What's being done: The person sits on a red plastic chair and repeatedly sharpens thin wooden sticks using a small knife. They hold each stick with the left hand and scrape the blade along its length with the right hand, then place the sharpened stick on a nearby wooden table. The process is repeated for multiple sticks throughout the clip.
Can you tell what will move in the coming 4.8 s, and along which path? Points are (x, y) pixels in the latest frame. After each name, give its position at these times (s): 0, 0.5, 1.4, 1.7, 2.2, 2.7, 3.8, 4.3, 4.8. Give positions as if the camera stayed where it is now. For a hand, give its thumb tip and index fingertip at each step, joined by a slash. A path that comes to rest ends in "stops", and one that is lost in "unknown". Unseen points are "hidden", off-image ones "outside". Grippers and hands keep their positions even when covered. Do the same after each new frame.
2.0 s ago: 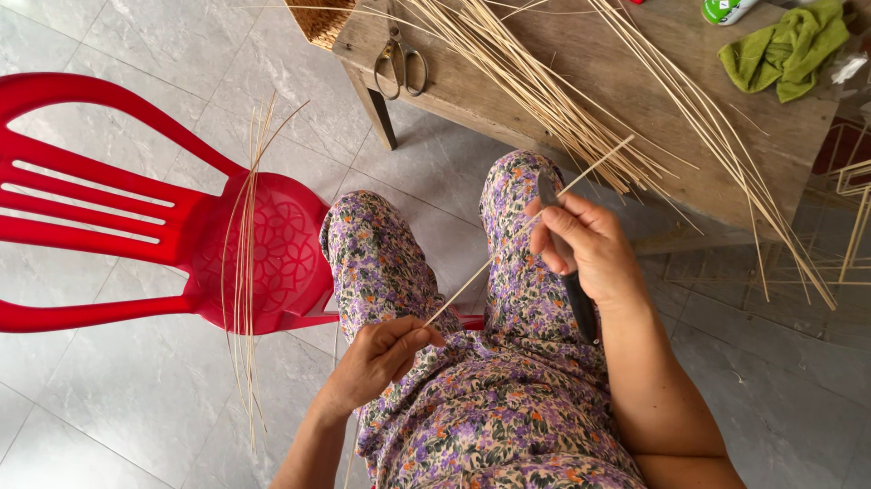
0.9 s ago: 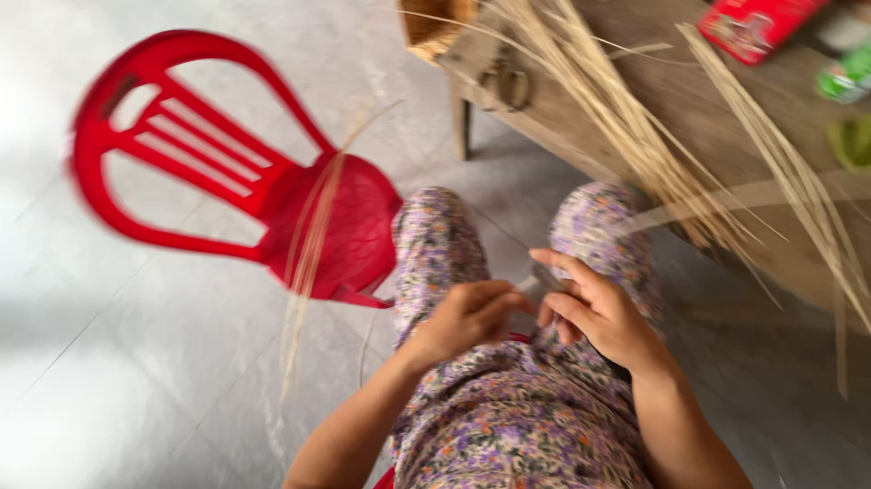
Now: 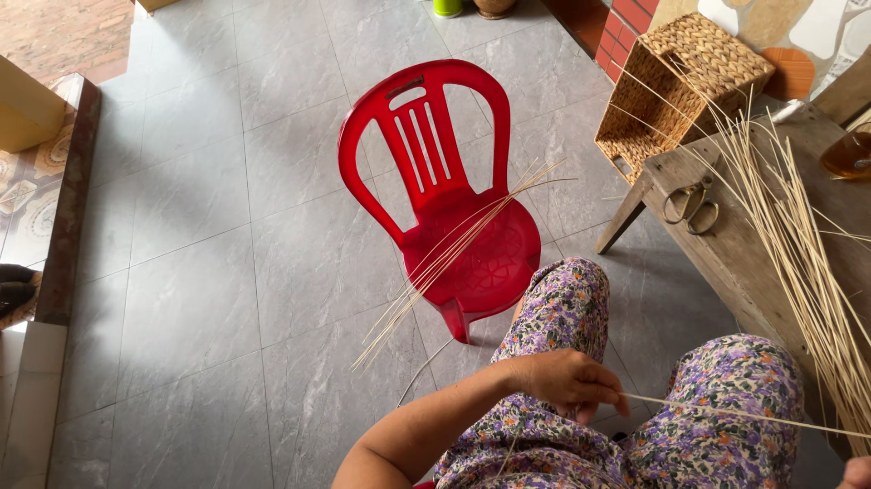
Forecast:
small knife with black handle: (788, 484) outside (748, 481) outside outside (704, 470) outside outside (705, 469)
thin wooden stick: (640, 398) (618, 347) (649, 409) (633, 411) (611, 373) (652, 396) (618, 407) (650, 390) (646, 395)
left hand: (616, 401)/(623, 418) (605, 357)/(617, 352) (609, 412)/(615, 418) (592, 411)/(598, 418) (592, 380)/(602, 385) (633, 405)/(639, 398) (591, 409)/(597, 404) (625, 395)/(631, 392) (624, 401)/(629, 397)
right hand: (844, 431)/(847, 401) (821, 468)/(819, 428) (744, 422)/(739, 390) (796, 433)/(793, 402) outside (685, 417)/(685, 378) (844, 442)/(866, 408) (727, 442)/(725, 392) (689, 419)/(687, 379)

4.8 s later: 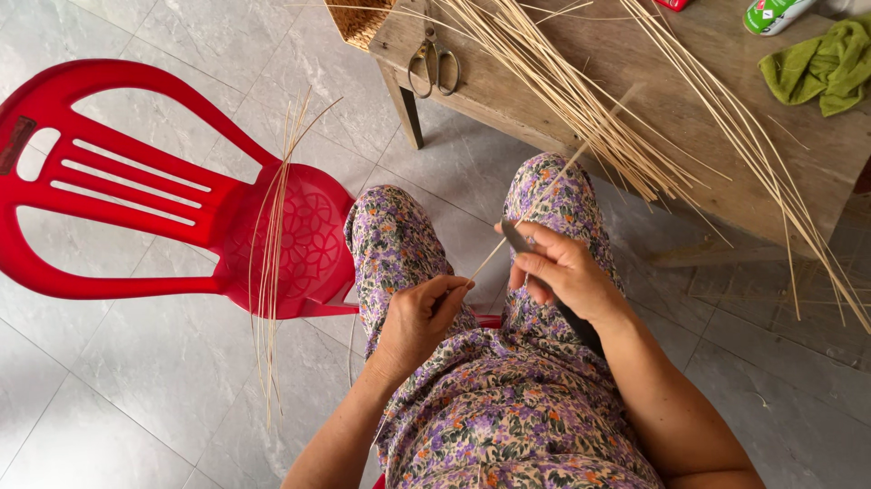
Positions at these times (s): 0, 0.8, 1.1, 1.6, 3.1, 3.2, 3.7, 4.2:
small knife with black handle: (551, 289) (616, 245) (663, 227) (571, 273) (560, 236) (545, 252) (589, 210) (568, 229)
thin wooden stick: (479, 269) (473, 283) (455, 277) (499, 263) (504, 255) (501, 252) (512, 254) (510, 254)
left hand: (463, 291)/(467, 283) (455, 304)/(458, 298) (443, 295)/(449, 290) (476, 290)/(485, 287) (486, 292)/(489, 285) (483, 287)/(488, 281) (488, 290)/(489, 284) (491, 285)/(491, 273)
right hand: (520, 261)/(502, 229) (593, 198)/(587, 163) (652, 175)/(653, 140) (539, 237)/(526, 202) (542, 235)/(528, 206) (529, 249)/(515, 222) (577, 208)/(566, 187) (558, 229)/(544, 204)

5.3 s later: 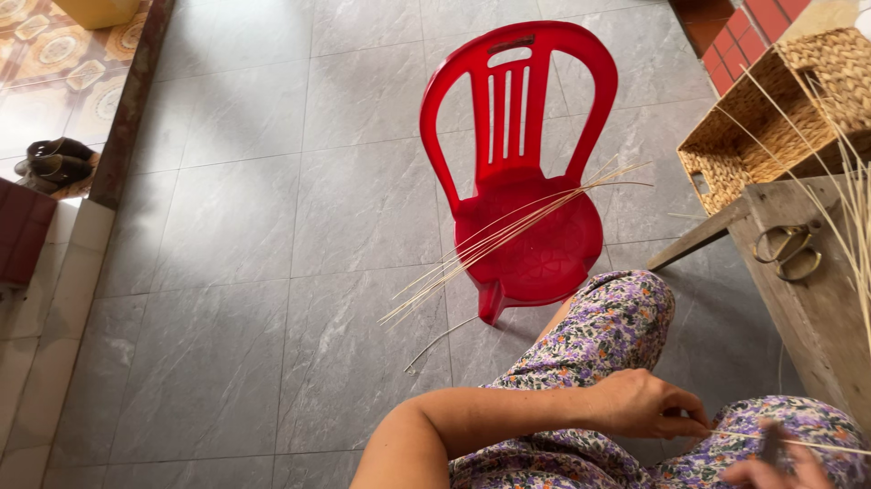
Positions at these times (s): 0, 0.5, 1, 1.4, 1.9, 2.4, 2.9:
small knife with black handle: (766, 455) (746, 438) (735, 452) (726, 464) outside outside outside
thin wooden stick: (735, 435) (719, 435) (713, 428) (708, 424) (709, 436) (716, 420) (760, 451)
left hand: (699, 437)/(701, 427) (703, 441)/(702, 430) (685, 437)/(685, 425) (688, 429)/(684, 419) (662, 427)/(668, 425) (657, 405)/(658, 414) (676, 436)/(673, 446)
right hand: (738, 464)/(739, 448) (743, 436)/(744, 412) unknown

